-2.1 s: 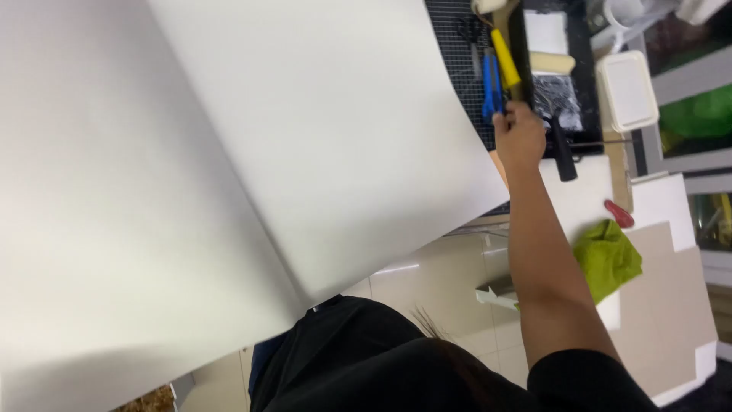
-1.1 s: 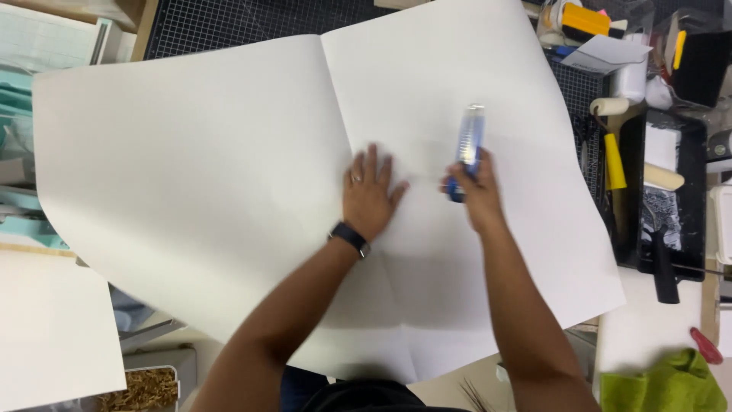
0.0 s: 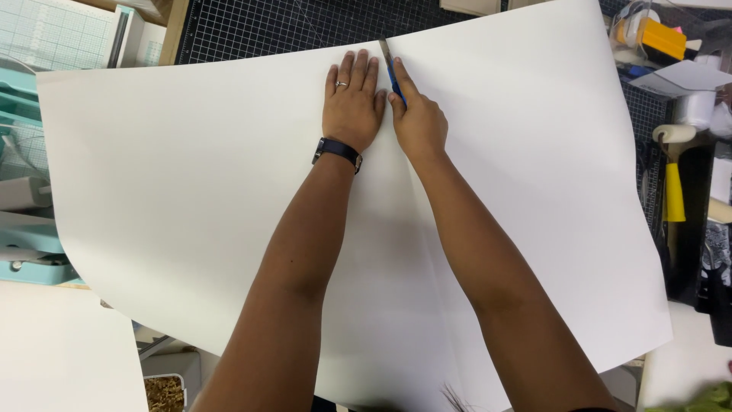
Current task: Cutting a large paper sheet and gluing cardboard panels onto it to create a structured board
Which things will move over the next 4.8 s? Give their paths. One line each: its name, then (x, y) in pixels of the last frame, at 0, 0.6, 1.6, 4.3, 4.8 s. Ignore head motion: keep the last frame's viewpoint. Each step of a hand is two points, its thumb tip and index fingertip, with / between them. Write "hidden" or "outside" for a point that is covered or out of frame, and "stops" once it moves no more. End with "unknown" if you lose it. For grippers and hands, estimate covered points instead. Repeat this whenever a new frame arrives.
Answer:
blue utility knife: (393, 78) (394, 90) (419, 186) (409, 137) (415, 211)
left hand: (383, 91)/(375, 59) (380, 88)/(374, 60) (400, 62)/(379, 55) (347, 91)/(347, 73) unknown
right hand: (395, 96)/(397, 60) (398, 113)/(397, 78) (424, 216)/(426, 183) (410, 163)/(414, 128) (415, 236)/(421, 202)

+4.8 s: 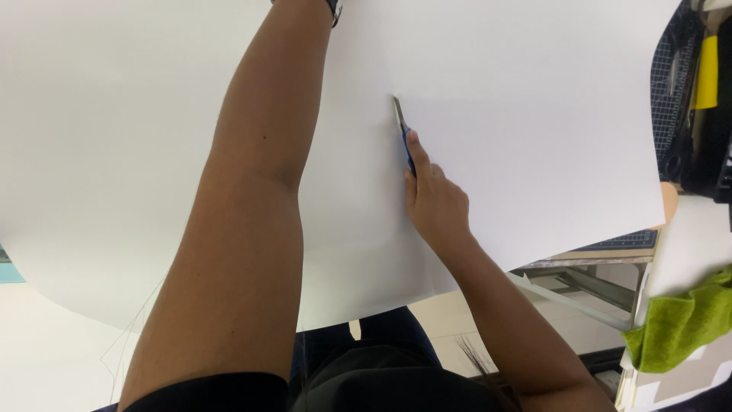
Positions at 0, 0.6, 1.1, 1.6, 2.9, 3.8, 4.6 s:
blue utility knife: (407, 147) (462, 170) (432, 79) (414, 85) (401, 105) (437, 204) (553, 261)
large white paper sheet: (337, 120) (337, 120) (323, 109) (309, 110) (302, 195) stops
right hand: (410, 175)/(414, 135) (447, 187)/(465, 168) (436, 99)/(450, 85) (412, 96)/(426, 46) (407, 125)/(402, 84) (442, 226)/(440, 190) (552, 257)/(565, 224)

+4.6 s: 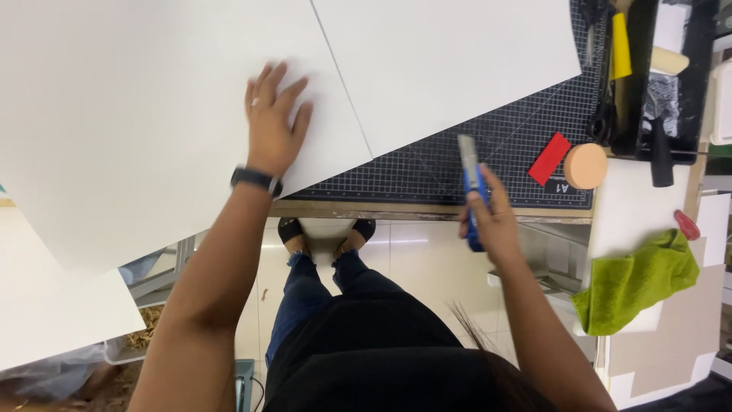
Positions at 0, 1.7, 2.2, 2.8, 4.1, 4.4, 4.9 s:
blue utility knife: (474, 197) (584, 127) stops
large white paper sheet: (194, 80) hidden hidden outside stops
smaller white paper sheet: (452, 51) outside (340, 67) (378, 123) (387, 95) stops
right hand: (473, 195)/(486, 166) (383, 116)/(399, 86) (381, 154)/(402, 121) (427, 222)/(448, 194) (455, 163)/(477, 145) stops

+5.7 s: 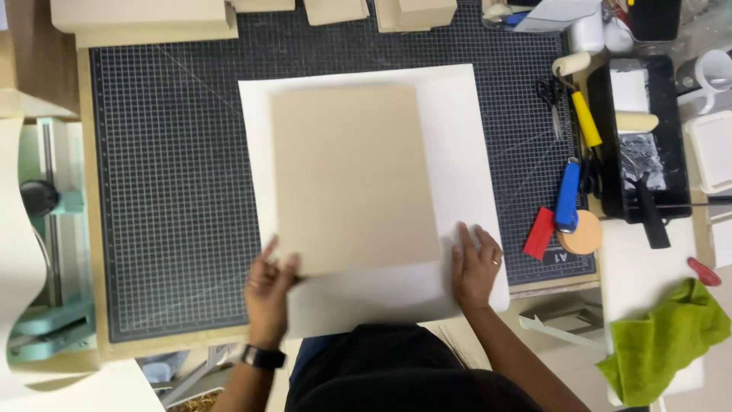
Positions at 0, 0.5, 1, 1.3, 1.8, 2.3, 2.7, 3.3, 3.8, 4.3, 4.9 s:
large square cardboard panel: (355, 179) (372, 211) stops
black-handled glue roller: (638, 179) (638, 179) (636, 172) (644, 171) (669, 156) (663, 190) (667, 178) (665, 176) (669, 177) (669, 172) (669, 160)
left hand: (290, 258)/(268, 239) (330, 288)/(309, 274) (370, 305)/(330, 262) (366, 304)/(328, 260) (516, 267)/(525, 234) (589, 252)/(618, 232) (599, 247)/(607, 239) (598, 245)/(598, 248) stops
right hand: (454, 248)/(462, 227) (450, 259)/(458, 237) (633, 214)/(658, 191) (659, 201)/(662, 181) (688, 199)/(692, 184) (700, 235)/(690, 215) (711, 210)/(701, 195) (725, 199)/(705, 184) outside/(715, 180) outside/(713, 180) (724, 194)/(709, 181)

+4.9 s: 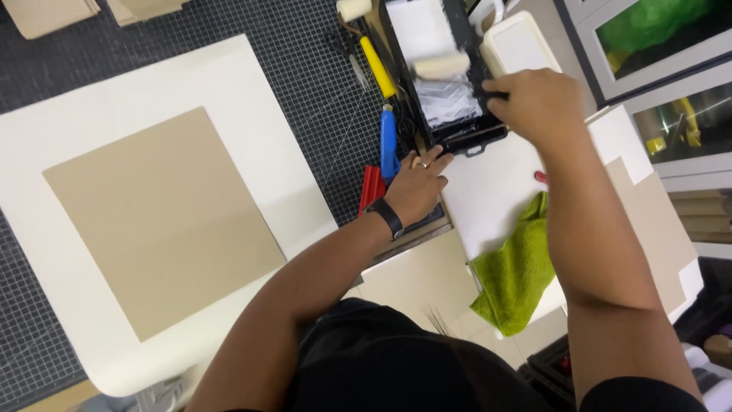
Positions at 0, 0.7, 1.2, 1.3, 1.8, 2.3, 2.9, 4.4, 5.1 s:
large square cardboard panel: (165, 220) (165, 220) (165, 220) (165, 220) (165, 220) (165, 220) (165, 220) (166, 222) (138, 231)
narrow cardboard panel: hidden hidden hidden hidden outside outside outside (271, 162) (252, 188)
narrow cardboard panel: hidden hidden hidden hidden hidden hidden hidden (195, 170) (173, 200)
black-handled glue roller: (460, 82) (466, 104) (466, 112) (467, 126) (469, 135) stops
left hand: (433, 190)/(438, 191) (433, 188)/(438, 189) (428, 195)/(434, 185) (394, 180)/(400, 164) (114, 9)/outside (118, 2)/outside outside (272, 236)/(250, 195) (241, 236)/(225, 202)
right hand: (497, 105)/(488, 94) (502, 118)/(496, 105) (492, 154)/(489, 129) (486, 171)/(487, 143) (224, 25)/(218, 13) outside outside (316, 213)/(328, 194) (297, 246)/(318, 209)

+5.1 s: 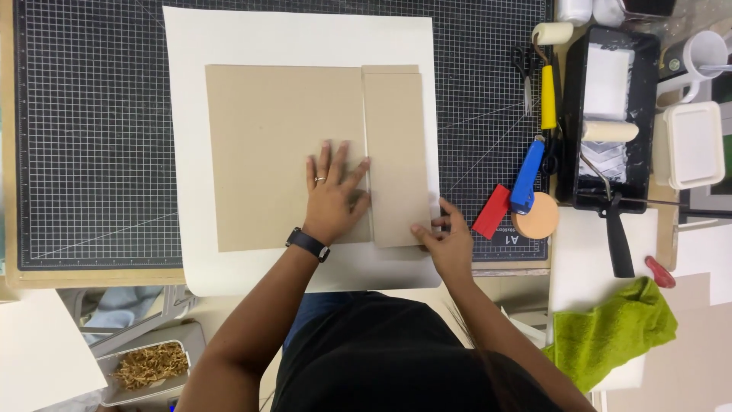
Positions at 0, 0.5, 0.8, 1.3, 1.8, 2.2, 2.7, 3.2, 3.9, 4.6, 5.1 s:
narrow cardboard panel: (397, 159) (418, 153) (456, 154) (455, 152) (451, 152) (444, 153) (457, 156) (454, 153) (449, 149) (450, 150) (444, 148)
left hand: (366, 197)/(369, 162) (364, 193)/(369, 159) (364, 192)/(370, 160) (370, 200)/(370, 162) (386, 245)/(384, 186) (385, 246)/(383, 186) (387, 216)/(381, 171) (283, 179)/(253, 141) (216, 150)/(203, 139) (216, 151)/(205, 139) (212, 150)/(197, 135)
right hand: (415, 228)/(442, 203) (446, 225)/(452, 213) (478, 220)/(485, 209) (481, 217)/(487, 206) (475, 217)/(482, 199) (463, 221)/(468, 200) (488, 216)/(491, 196) (472, 213)/(484, 195) (457, 206)/(474, 178) (457, 206)/(481, 178) (450, 207)/(476, 181)

